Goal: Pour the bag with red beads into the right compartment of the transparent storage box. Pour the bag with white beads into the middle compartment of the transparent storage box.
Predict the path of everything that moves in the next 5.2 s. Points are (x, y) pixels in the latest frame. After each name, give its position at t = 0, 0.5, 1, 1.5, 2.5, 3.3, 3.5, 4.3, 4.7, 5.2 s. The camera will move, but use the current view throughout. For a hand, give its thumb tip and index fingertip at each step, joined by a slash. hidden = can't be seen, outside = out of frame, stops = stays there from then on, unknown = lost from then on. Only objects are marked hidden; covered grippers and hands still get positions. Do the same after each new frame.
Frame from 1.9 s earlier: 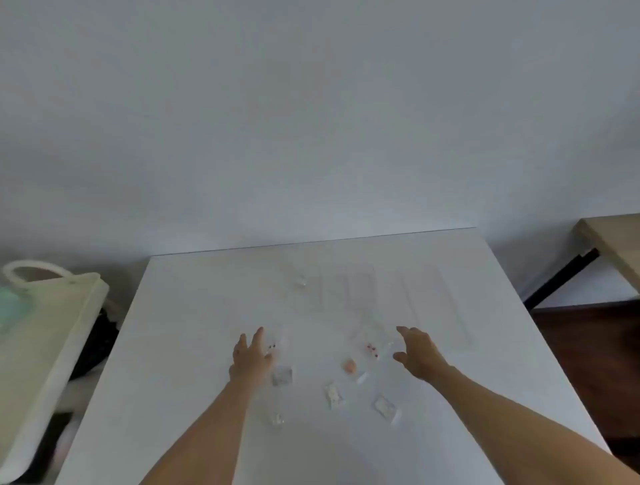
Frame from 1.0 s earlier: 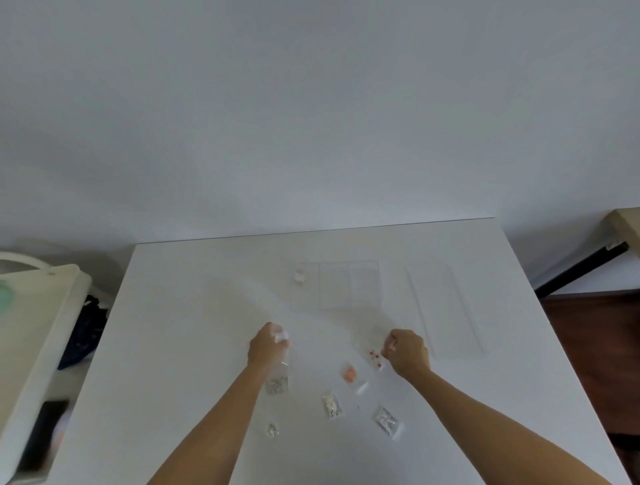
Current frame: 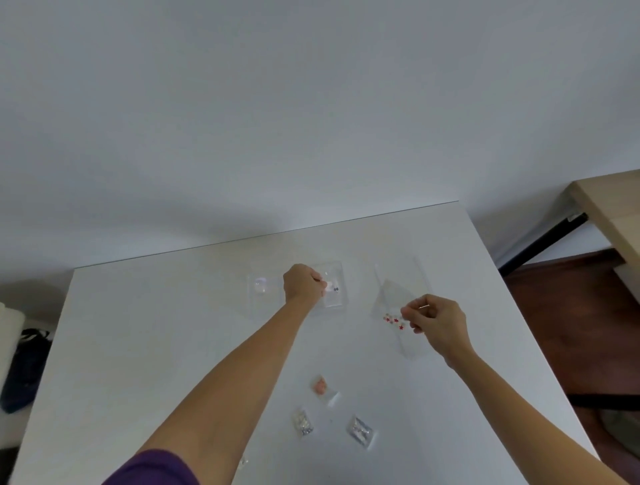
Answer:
clear bag of red beads: (394, 310) (358, 296) (327, 292) (325, 299) stops
small bag of orange beads: (323, 389) (323, 389) (323, 389) (323, 389) hidden (293, 342) (286, 306) (296, 307) stops
small bag of silver tube beads: (362, 432) (362, 432) (362, 432) (362, 432) (361, 428) (353, 354) (344, 312) (327, 289) (317, 289) (305, 307)
left hand: (320, 287)/(320, 283) (302, 295)/(278, 265) (297, 309)/(256, 279) (297, 308)/(259, 279) (319, 397)/(330, 383) (295, 340)/(291, 338) (277, 303)/(283, 299) (290, 297)/(293, 293) (290, 303)/(270, 269) (286, 311)/(256, 270)
right hand: (403, 312)/(407, 314) (371, 291)/(369, 295) (337, 281)/(338, 284) (337, 290)/(341, 264) (359, 441)/(370, 419) (361, 364)/(364, 367) (352, 318)/(354, 327) (335, 288)/(337, 289) (323, 281)/(321, 284) (306, 292)/(302, 294)

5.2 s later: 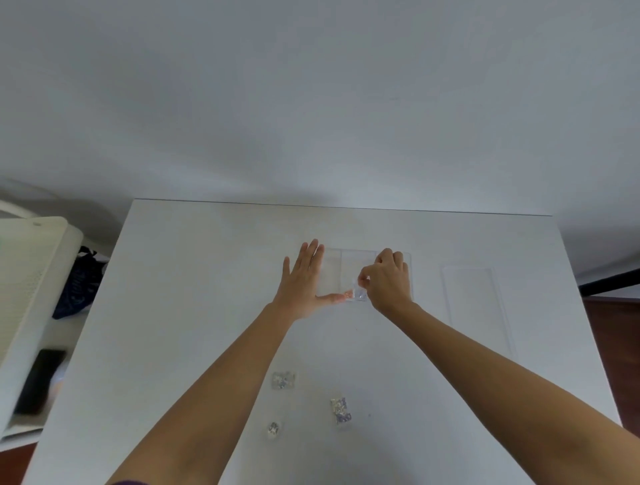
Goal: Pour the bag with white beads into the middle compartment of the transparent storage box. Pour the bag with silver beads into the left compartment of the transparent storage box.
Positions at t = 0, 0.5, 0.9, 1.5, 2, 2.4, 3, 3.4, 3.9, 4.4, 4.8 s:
small bag of grey beads: (283, 380) (283, 380) (283, 380) (288, 382) (300, 356) (331, 297) (352, 290) (354, 289) (348, 288) hidden hidden
small bag of white beads: (341, 410) (341, 410) (341, 410) (340, 411) (338, 414) (383, 372) (396, 293) (382, 275) (361, 285) stops
left hand: (346, 295)/(320, 244) (331, 299)/(315, 254) (293, 385)/(292, 351) (283, 390)/(290, 366) (292, 352)/(300, 355) (323, 291)/(326, 292) (331, 281)/(350, 285) (339, 276)/(345, 280) (314, 313)/(317, 297) (286, 406)/(282, 385) (277, 444)/(277, 421)
right hand: (367, 279)/(362, 279) (366, 301)/(365, 285) (340, 399)/(336, 380) (340, 422)/(334, 391) (341, 420)/(335, 399) (372, 375)/(376, 375) (398, 288)/(398, 291) (393, 275)/(391, 274) (369, 283)/(362, 281) (381, 299)/(377, 275) (391, 318)/(405, 288)

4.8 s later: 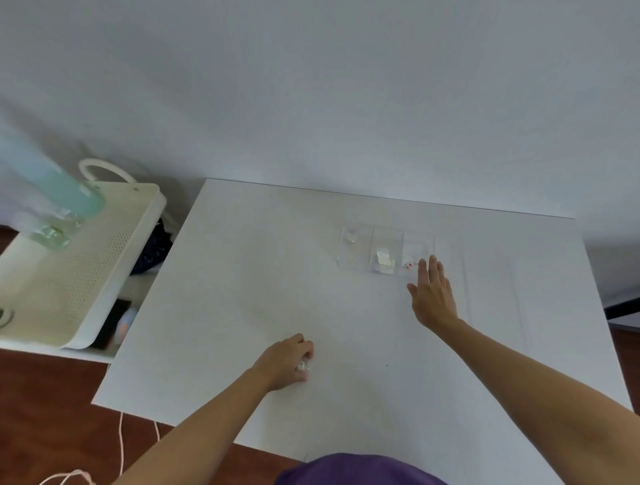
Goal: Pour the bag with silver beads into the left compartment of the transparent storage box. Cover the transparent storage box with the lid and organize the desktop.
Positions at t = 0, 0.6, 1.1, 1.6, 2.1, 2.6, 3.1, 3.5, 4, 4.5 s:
tiny bag of pearly beads: (303, 366) (337, 261) (359, 249) (361, 244) (363, 239) stops
transparent box lid: (492, 299) (492, 299) (492, 299) (492, 299) (492, 299) (492, 299) (492, 299) (496, 301) (501, 288) (443, 243)
left hand: (305, 375)/(307, 358) (336, 267)/(341, 259) (363, 249)/(360, 246) (359, 241)/(366, 241) (362, 242)/(361, 222) (369, 232)/(379, 209) (461, 274)/(470, 250) (476, 276)/(479, 253) (452, 248)/(469, 234) (395, 214)/(393, 209)
right hand: (412, 284)/(426, 262) (408, 294)/(429, 263) (405, 299)/(428, 263) (405, 300)/(428, 264) (404, 300)/(427, 264) (409, 296)/(439, 264) (475, 335)/(527, 329) (475, 339)/(523, 332) (516, 326)/(533, 313) (505, 259)/(504, 250)

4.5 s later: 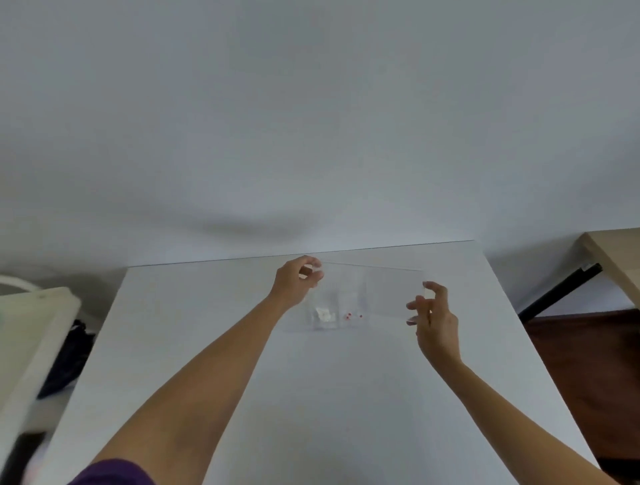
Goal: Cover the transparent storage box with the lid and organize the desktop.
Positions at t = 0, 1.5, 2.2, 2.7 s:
transparent box lid: (368, 292) (320, 301) stops
left hand: (321, 273)/(319, 268) (276, 290)/(272, 299) (280, 290)/(283, 286) (281, 290)/(279, 286)
right hand: (422, 296)/(420, 287) (369, 299)/(367, 311) (369, 296)/(370, 305) (368, 297)/(371, 314)

